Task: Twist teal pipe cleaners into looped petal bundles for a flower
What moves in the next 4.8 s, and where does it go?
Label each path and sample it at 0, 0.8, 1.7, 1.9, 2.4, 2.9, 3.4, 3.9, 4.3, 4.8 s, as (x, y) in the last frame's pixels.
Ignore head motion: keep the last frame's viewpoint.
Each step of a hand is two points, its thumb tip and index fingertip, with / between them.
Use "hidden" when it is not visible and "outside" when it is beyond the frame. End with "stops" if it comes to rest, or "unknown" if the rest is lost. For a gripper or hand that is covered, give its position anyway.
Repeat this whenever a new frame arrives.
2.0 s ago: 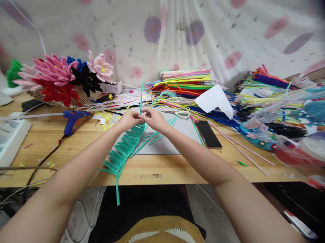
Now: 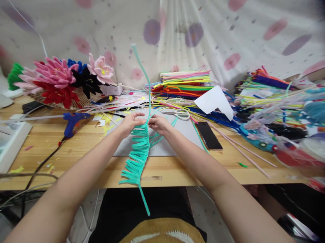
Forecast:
left hand: (146, 122)/(144, 115) (149, 124)/(147, 115) (147, 121)/(139, 116) (145, 120)/(140, 117) (137, 119)/(137, 120) (138, 121)/(137, 121) (137, 122)/(136, 122) (136, 123)/(136, 121) (133, 116)/(139, 118) (137, 119)/(139, 119)
right hand: (147, 121)/(151, 117) (148, 123)/(149, 122) (146, 120)/(148, 122) (145, 121)/(148, 124) stops

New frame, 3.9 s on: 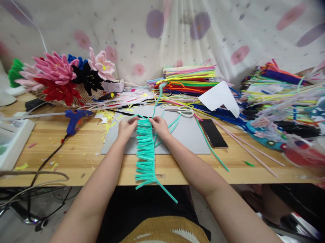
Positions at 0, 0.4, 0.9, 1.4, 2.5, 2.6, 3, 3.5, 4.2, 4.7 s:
left hand: (139, 120)/(139, 118) (136, 113)/(141, 115) (139, 117)/(142, 117) (141, 116)/(143, 119) (140, 118)/(138, 117) (140, 118)/(138, 117) (139, 118)/(134, 117) (144, 118)/(143, 119) (147, 122)/(143, 121) (146, 122)/(140, 119)

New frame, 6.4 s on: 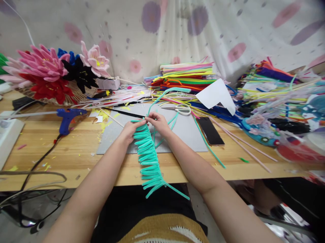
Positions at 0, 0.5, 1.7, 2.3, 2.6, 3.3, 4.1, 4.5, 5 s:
teal looped pipe cleaner bundle: (148, 155) (148, 154) (152, 149) stops
left hand: (148, 122)/(146, 121) (145, 120)/(138, 119) (144, 119)/(142, 117) (143, 118)/(142, 118) (145, 119)/(143, 119) (144, 117)/(141, 123) (145, 120)/(143, 119) (144, 118)/(142, 120) (141, 116)/(141, 120)
right hand: (144, 117)/(149, 120) (147, 115)/(146, 115) (142, 117)/(145, 119) (144, 118)/(146, 118) (141, 120)/(143, 119) (142, 118)/(144, 120) (143, 116)/(146, 118) (143, 115)/(145, 118) (141, 118)/(141, 119)

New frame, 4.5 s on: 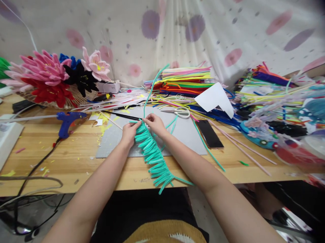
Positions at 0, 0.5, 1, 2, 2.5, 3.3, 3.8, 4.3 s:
white-handled scissors: (177, 112) (177, 112) (177, 112) (178, 111) (165, 121) (145, 124) stops
left hand: (143, 121)/(141, 123) (141, 119)/(141, 124) (146, 123)/(145, 124) (141, 122)/(137, 122) (142, 123)/(137, 122) (138, 122)/(134, 123) (137, 124)/(137, 124) (138, 124)/(140, 125)
right hand: (142, 119)/(145, 121) (141, 121)/(141, 122) (143, 121)/(144, 119) (184, 115)/(185, 110) (166, 129)/(168, 119) (144, 131)/(152, 123) (142, 130)/(152, 121) (146, 131)/(152, 123)

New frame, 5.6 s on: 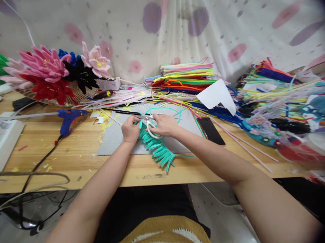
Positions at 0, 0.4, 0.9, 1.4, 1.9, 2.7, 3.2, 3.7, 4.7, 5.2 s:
white-handled scissors: (147, 122) (147, 121) (180, 98) (182, 108) stops
left hand: (139, 122)/(139, 122) (139, 122)/(138, 121) (138, 118)/(136, 116) (136, 116)/(134, 115) (143, 118)/(142, 116) (141, 118)/(139, 118) (142, 121)/(141, 120) stops
right hand: (147, 128)/(154, 119) (149, 126)/(154, 120) (178, 103)/(183, 104) (184, 109)/(187, 106) (139, 114)/(142, 117) (140, 114)/(142, 119) (141, 117)/(144, 121) (140, 118)/(141, 120) (143, 120)/(143, 121) (143, 121)/(143, 122)

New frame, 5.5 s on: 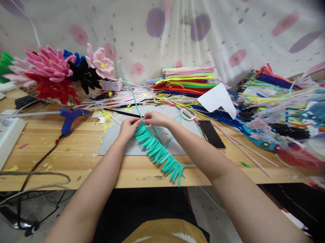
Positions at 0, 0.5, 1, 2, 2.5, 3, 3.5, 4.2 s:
single teal pipe cleaner: (158, 134) (164, 121) (166, 120) (176, 122) (174, 121) (174, 118) (174, 118) (172, 116)
left hand: (142, 121)/(142, 120) (145, 124)/(142, 120) (143, 120)/(141, 119) (146, 125)/(143, 120) (143, 123)/(141, 117) (143, 125)/(141, 118) (145, 127)/(142, 120) (145, 124)/(143, 121)
right hand: (144, 121)/(146, 123) (160, 113)/(160, 112) (168, 121)/(168, 123) (147, 125)/(146, 125) (145, 124)/(145, 124) (146, 124)/(146, 124) (146, 125)/(145, 126) (146, 123)/(144, 123)

